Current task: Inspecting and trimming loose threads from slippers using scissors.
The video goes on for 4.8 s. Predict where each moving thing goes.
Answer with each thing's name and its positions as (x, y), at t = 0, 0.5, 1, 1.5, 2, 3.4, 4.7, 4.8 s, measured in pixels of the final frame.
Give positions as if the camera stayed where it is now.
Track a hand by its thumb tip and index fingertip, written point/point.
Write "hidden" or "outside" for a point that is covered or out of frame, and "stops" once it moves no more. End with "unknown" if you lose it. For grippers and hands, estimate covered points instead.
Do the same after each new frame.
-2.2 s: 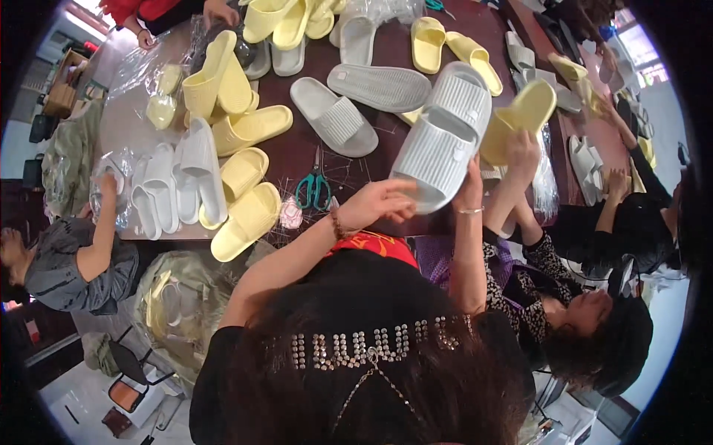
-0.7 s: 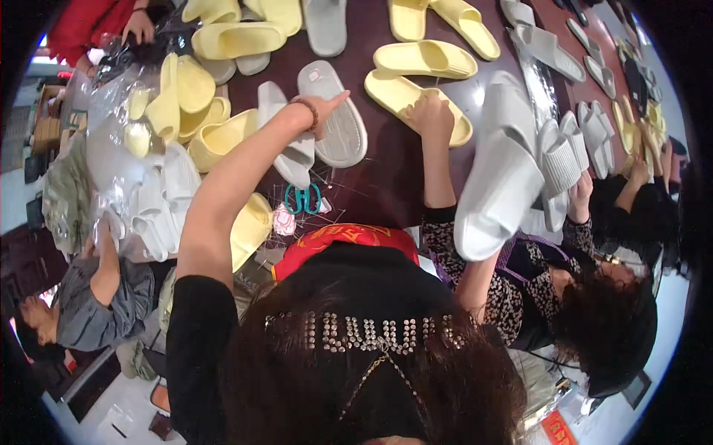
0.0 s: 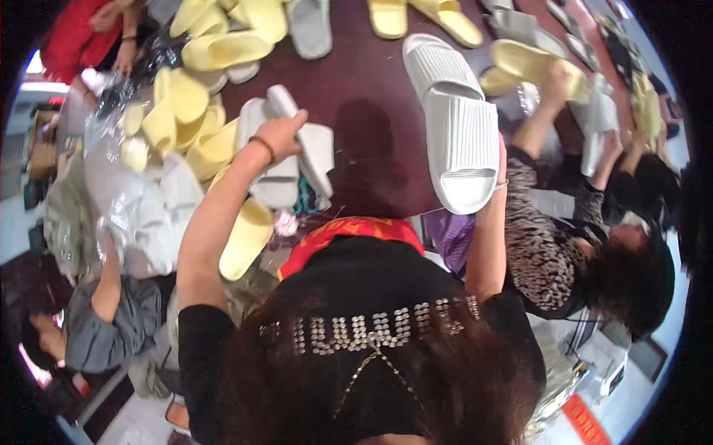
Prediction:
nested pair of grey slippers: (455, 122) (471, 110) stops
grey ribbed slipper: (305, 139) (301, 146) (324, 77) (334, 61) (314, 71) (364, 125) (412, 78) (407, 79)
grey ribbed slipper: (267, 161) (267, 161) (260, 155) (263, 153) (271, 145) (324, 160) (358, 117) (349, 114)
teal-handled scissors: (304, 197) (304, 197) (304, 197) (304, 197) (304, 197) (304, 197) (279, 162) (311, 153)
left hand: (298, 147)/(300, 122) (290, 155)/(292, 126) (266, 125)/(265, 102) (266, 112)/(274, 117) (273, 108)/(280, 115) (285, 159)/(270, 149) (276, 164)/(277, 144) (307, 155)/(323, 122)
right hand: (492, 126)/(472, 115) (336, 128)/(333, 102) (349, 43)/(337, 47) (371, 55)/(364, 45) (335, 59)/(353, 24) (411, 85)/(412, 86) (398, 119)/(402, 100) (393, 125)/(396, 104)

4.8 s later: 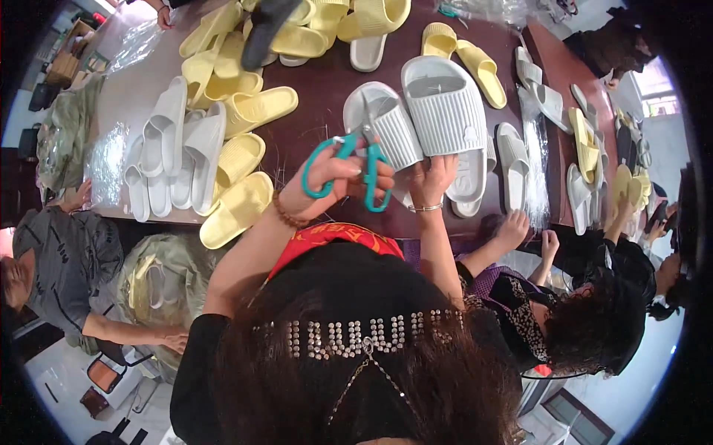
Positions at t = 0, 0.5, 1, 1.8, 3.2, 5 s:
grey ribbed slipper: (448, 125) (445, 142) (407, 151) (406, 156) (431, 122) (418, 114)
grey ribbed slipper: (385, 133) (389, 157) (374, 174) (367, 165) (463, 177) (457, 165)
teal-handled scissors: (356, 161) (289, 120) (333, 153) (303, 136) (308, 158) (308, 158)
red-bordered white sticker: hidden hidden hidden hidden (382, 166) (288, 193)
red-bordered white sticker: hidden hidden hidden hidden (420, 219) (412, 202)
left hand: (355, 162)/(373, 137) (313, 122)/(317, 107) (336, 156)/(328, 142) (302, 141)/(302, 127) (368, 166)/(372, 151) (290, 206)/(287, 203)
right hand: (419, 158)/(430, 142) (421, 172)/(429, 159) (406, 186)/(409, 184) (354, 183)/(351, 171) (455, 160)/(431, 148) (415, 141)/(393, 137)

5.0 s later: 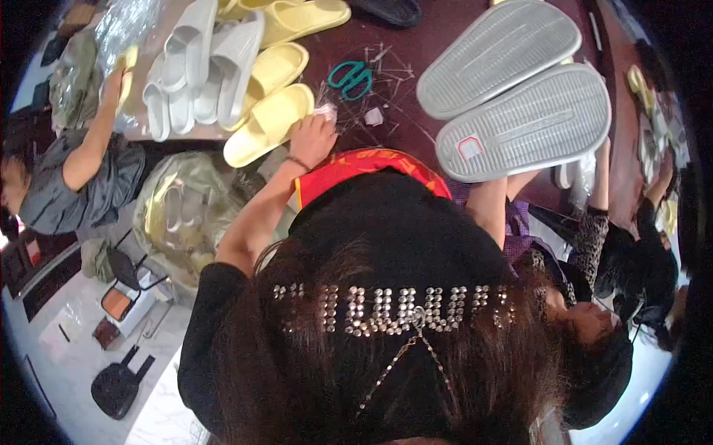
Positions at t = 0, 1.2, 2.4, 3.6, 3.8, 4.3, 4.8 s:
grey ribbed slipper: (498, 58) (518, 67) (516, 67) (442, 88) (449, 93) (474, 39) (537, 61)
grey ribbed slipper: (524, 122) (552, 138) (542, 127) (381, 113) (366, 105) (409, 92) (515, 81)
red-bordered white sticker: (470, 148) (483, 143) (328, 112) hidden hidden hidden hidden
left hand: (327, 128)/(324, 125) (473, 146)/(481, 135) (330, 123)/(326, 118) (337, 76)/(339, 69) (300, 92)/(306, 70) (373, 128)/(361, 94) (397, 110)/(397, 96)
right hand: (487, 84)/(460, 74) (551, 120)/(533, 82) (545, 87)/(544, 67) (466, 130)/(485, 116) (454, 130)/(461, 121) (440, 102)/(452, 94) (523, 94)/(514, 82)

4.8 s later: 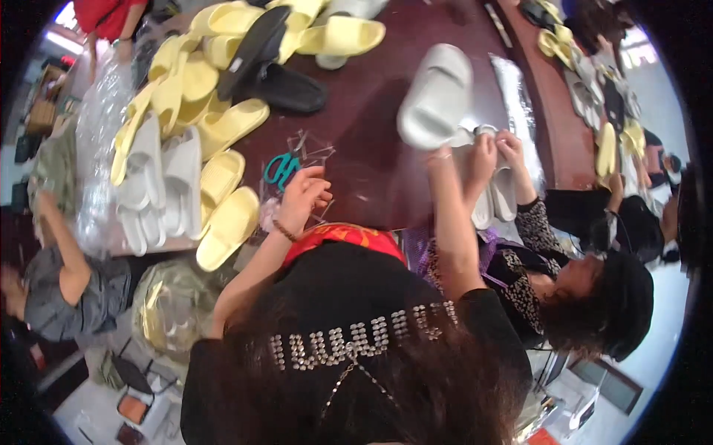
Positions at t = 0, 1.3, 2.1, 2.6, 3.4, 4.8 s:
grey ribbed slipper: (443, 83) (463, 95) (463, 95) (463, 95) hidden hidden
grey ribbed slipper: (431, 111) (448, 109) (448, 109) (448, 109) hidden hidden
teal-handled scissors: (283, 168) (283, 168) (283, 168) (286, 164) (284, 164) (333, 201)
yellow ribbed slipper: (228, 228) (194, 213) (352, 141) (355, 141) (426, 156) (346, 155)
yellow ribbed slipper: (221, 181) (200, 163) (405, 149) (401, 138) (385, 139) (387, 151)
left hand: (327, 183)/(325, 169) (188, 185)/(196, 176) (361, 156)/(359, 150) (295, 185)/(288, 174) (284, 164)/(283, 154) (339, 211)/(343, 199)
right hand: (441, 120)/(432, 112) (352, 178)/(351, 171) (405, 158)/(416, 140) (373, 136)/(388, 130) (433, 157)/(426, 137) (372, 178)/(374, 177)

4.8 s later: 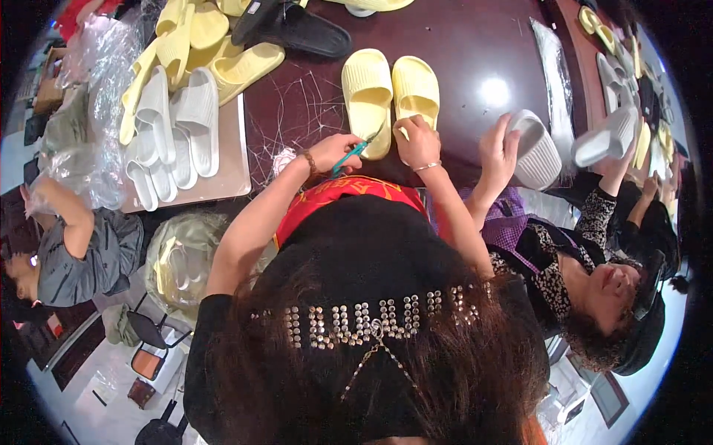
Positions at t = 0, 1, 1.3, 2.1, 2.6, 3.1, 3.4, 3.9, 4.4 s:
teal-handled scissors: (354, 152) (243, 103) (259, 106) (323, 119) (294, 119) stops
yellow ribbed slipper: (368, 102) (368, 102) (368, 102) (384, 104) (456, 70) (476, 92) (457, 93) (464, 90) (472, 87)
yellow ribbed slipper: (416, 100) (419, 108) (419, 108) (427, 104) (389, 49) (409, 62) (393, 66) (406, 57) (414, 49)
red-bordered white sticker: hidden hidden hidden hidden (376, 96) (384, 114) (367, 114) (379, 106) (378, 107)
red-bordered white sticker: hidden hidden hidden hidden (434, 122) (445, 142) (430, 141) (436, 138) (431, 145)
left hand: (361, 163)/(365, 151) (252, 104)/(240, 98) (264, 104)/(253, 95) (315, 118)/(315, 108) (345, 97)/(343, 78) (370, 119)/(362, 90) (354, 118)/(345, 90) (357, 118)/(354, 90) (365, 121)/(366, 98)
right hand: (398, 129)/(400, 128) (293, 178)/(298, 168) (309, 172)/(314, 166) (406, 98)/(417, 100) (448, 66)/(422, 50) (471, 93)/(446, 68) (453, 87)/(423, 69) (465, 83)/(434, 60) (466, 81)/(437, 58)

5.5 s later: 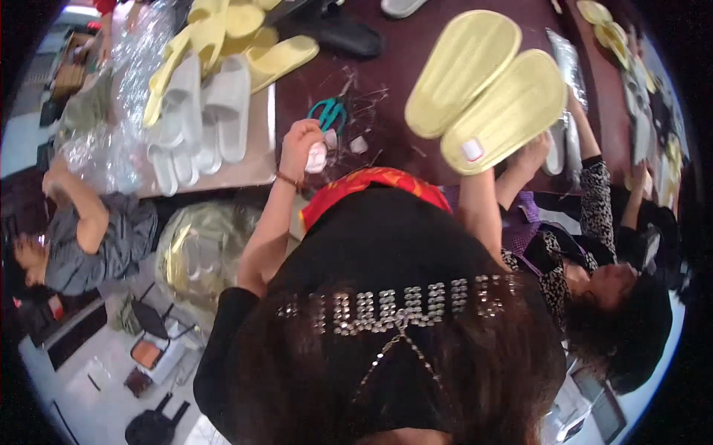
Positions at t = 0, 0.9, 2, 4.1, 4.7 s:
yellow ribbed slipper: (505, 111) (495, 103) (481, 103) (448, 63) (407, 62)
yellow ribbed slipper: (461, 72) (443, 66) (427, 60) (486, 64) (442, 68)
grey ribbed slipper: (183, 100) (183, 100) (183, 100) (185, 114) (223, 79)
red-bordered white sticker: (472, 149) (456, 147) (431, 123) hidden hidden
left hand: (319, 137)/(319, 136) (428, 145)/(429, 133) (417, 122)/(421, 117) (190, 145)/(183, 148) (255, 117)/(253, 104)
right hand: (482, 102)/(460, 83) (486, 102)/(471, 80) (409, 76)/(404, 65) (467, 59)/(486, 57) (285, 82)/(283, 71)

